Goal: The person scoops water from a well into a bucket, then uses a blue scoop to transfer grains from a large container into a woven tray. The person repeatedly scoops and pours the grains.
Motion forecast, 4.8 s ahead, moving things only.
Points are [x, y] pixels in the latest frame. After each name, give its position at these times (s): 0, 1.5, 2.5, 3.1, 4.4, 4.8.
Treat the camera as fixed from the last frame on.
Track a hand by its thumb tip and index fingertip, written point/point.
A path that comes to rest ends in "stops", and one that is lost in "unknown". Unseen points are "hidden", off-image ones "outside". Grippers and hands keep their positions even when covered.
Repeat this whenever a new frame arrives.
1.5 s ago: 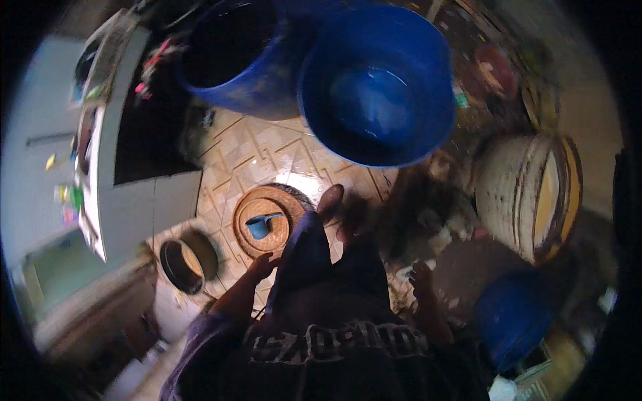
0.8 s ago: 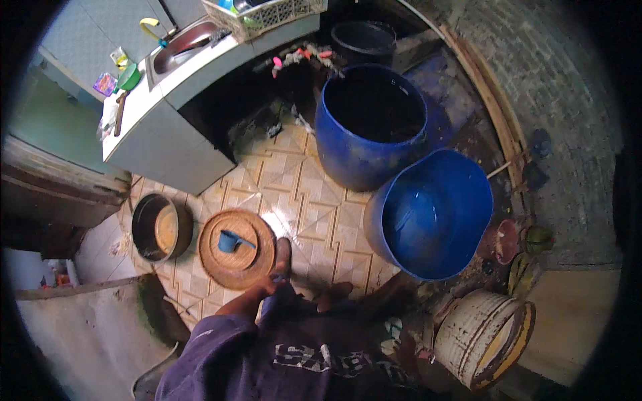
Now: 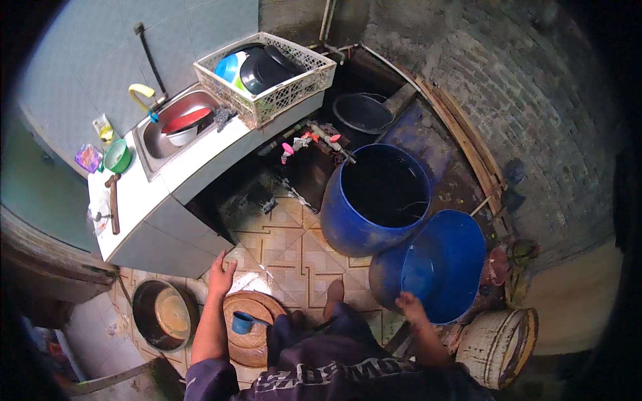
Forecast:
black plastic bucket with wire handle: [362, 116] [343, 91] [335, 122] [336, 122] [431, 118] [457, 200]
left hand: [234, 263]/[225, 252] [190, 183]/[178, 186] [180, 199]/[177, 201] [201, 177]/[184, 175] [213, 157]/[192, 157] [357, 221]/[359, 227]
right hand: [397, 301]/[400, 295] [365, 96]/[369, 88] [336, 133]/[335, 118] [329, 113]/[331, 117] [466, 103]/[460, 114] [494, 193]/[485, 205]

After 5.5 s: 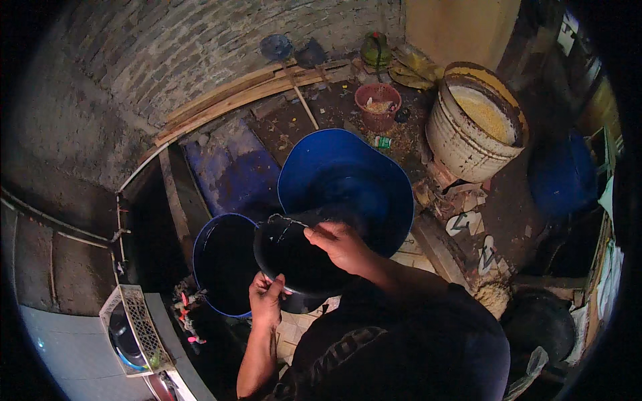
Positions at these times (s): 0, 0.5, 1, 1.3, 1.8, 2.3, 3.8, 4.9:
black plastic bucket with wire handle: [301, 259] [267, 243] [237, 209] [259, 248] [238, 261] [176, 241] [174, 257] [160, 266]
left hand: [281, 276]/[277, 281] [270, 250]/[260, 263] [288, 250]/[277, 246] [213, 259]/[205, 272] [190, 337]/[187, 331] [182, 382]/[179, 387] outside [200, 392]/outside
right hand: [309, 234]/[315, 243] [313, 218]/[312, 235] [348, 218]/[334, 226] [328, 202]/[325, 187] [253, 231]/[250, 212] [187, 232]/[192, 206] [189, 262]/[173, 262] [147, 256]/[153, 256]

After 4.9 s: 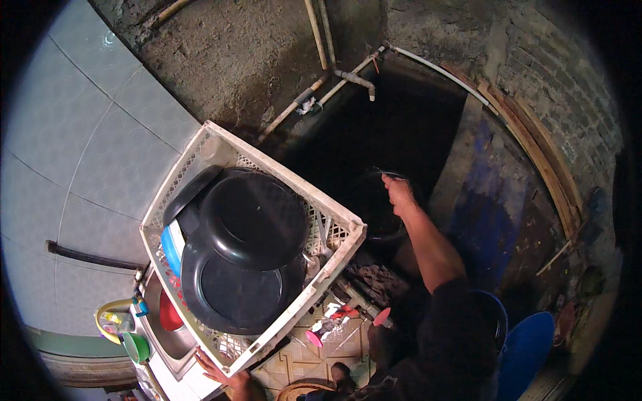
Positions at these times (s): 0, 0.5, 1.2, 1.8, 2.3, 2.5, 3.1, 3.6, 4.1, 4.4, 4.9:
black plastic bucket with wire handle: [379, 206] [435, 225] outside outside outside outside hidden outside outside [474, 384] [476, 292]
left hand: [225, 353]/[203, 351] [222, 347]/[199, 345] [243, 357]/[222, 344] outside outside outside unknown
right hand: [383, 174]/[385, 183] [475, 193]/[470, 209] unknown

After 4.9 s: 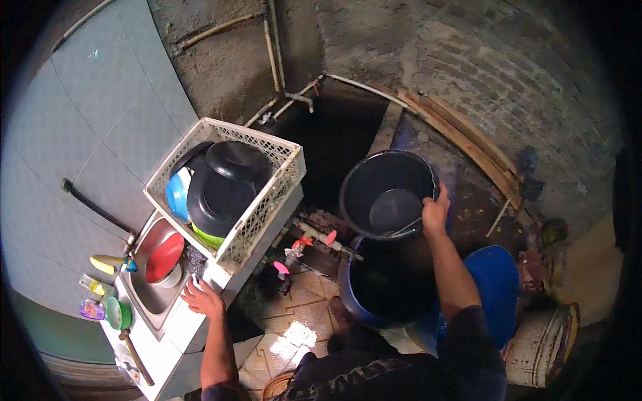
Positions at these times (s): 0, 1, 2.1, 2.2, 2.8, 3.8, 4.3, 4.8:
black plastic bucket with wire handle: [390, 196] [324, 169] [320, 183] [321, 182] [331, 150] [465, 333] [476, 325] [506, 333]
right hand: [428, 200]/[443, 184] [325, 179]/[322, 162] [308, 177]/[312, 180] [310, 173]/[314, 177] [346, 129]/[346, 140] [467, 309]/[455, 316] [514, 320]/[501, 325] [535, 316]/[523, 323]

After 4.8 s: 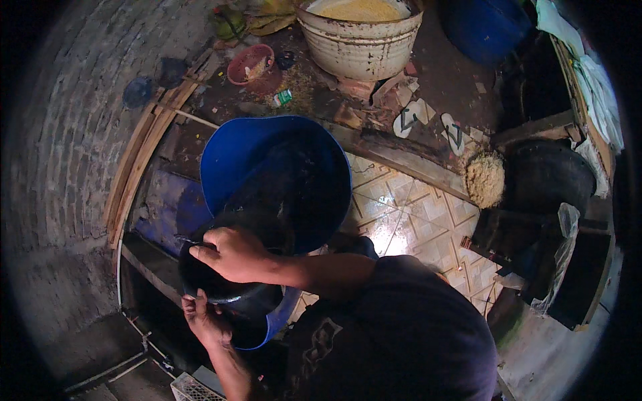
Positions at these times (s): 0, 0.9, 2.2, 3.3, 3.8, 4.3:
black plastic bucket with wire handle: [237, 269] [160, 229] [193, 328] [181, 343] [191, 330] [191, 324]
left hand: [201, 292]/[196, 298] [184, 252]/[177, 259] outside outside stops
right hand: [194, 249]/[215, 253] [242, 211]/[231, 224] [185, 313]/[174, 294] [178, 330]/[161, 327] [194, 326]/[182, 328] [204, 325]/[196, 331]

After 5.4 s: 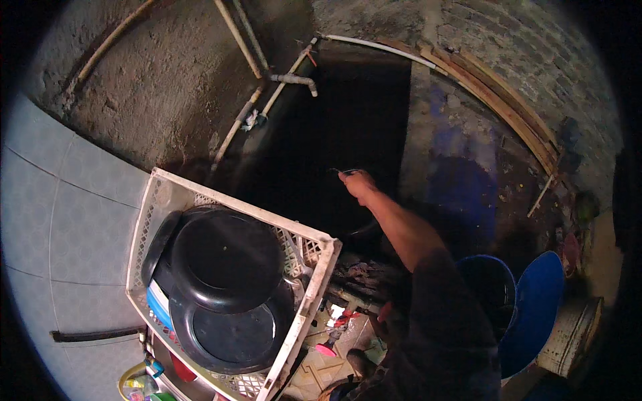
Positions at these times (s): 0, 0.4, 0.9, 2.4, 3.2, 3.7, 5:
black plastic bucket with wire handle: [356, 200] [359, 195] [446, 275] [543, 375] [557, 365] [568, 355] [501, 385]
left hand: [247, 386]/[221, 382] [244, 388]/[220, 386] [239, 380]/[218, 383] [525, 370]/[522, 369] [559, 358]/[559, 358] [564, 363]/[566, 363] outside
right hand: [342, 177]/[346, 182] [363, 168]/[360, 176] [478, 221]/[465, 236] unknown

